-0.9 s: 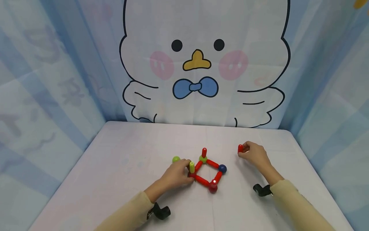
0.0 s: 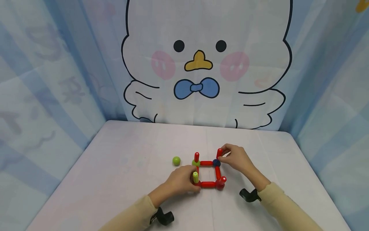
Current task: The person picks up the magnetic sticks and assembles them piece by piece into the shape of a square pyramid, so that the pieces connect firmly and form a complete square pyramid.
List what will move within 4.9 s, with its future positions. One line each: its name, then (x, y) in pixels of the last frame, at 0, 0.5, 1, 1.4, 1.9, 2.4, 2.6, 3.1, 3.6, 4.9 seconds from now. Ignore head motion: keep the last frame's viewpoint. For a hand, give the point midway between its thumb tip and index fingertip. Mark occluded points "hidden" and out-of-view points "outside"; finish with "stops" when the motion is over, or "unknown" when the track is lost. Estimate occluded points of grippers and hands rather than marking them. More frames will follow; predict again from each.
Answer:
red magnetic stick: (219, 153) (219, 156) (219, 156) (219, 156) (219, 156) (219, 156) (219, 156) (219, 156) (219, 156) (213, 162)
left hand: (200, 183) (199, 182) (197, 176) (198, 175) (202, 172) (203, 171) (203, 171) (198, 164) (199, 157) (201, 162)
right hand: (220, 155) (224, 161) (223, 180) (220, 179) (215, 174) (214, 174) (214, 173) (221, 163) (219, 157) (213, 162)

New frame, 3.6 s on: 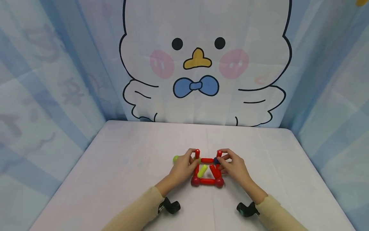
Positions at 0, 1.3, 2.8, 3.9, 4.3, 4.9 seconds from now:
red magnetic stick: (219, 155) (213, 161) (213, 161) hidden hidden hidden
green magnetic ball: (176, 159) (176, 159) (190, 155) (209, 161) stops
left hand: (199, 156) (201, 160) (192, 156) (206, 164) (206, 164) unknown
right hand: (219, 155) (214, 160) (217, 178) (216, 172) (212, 164) unknown

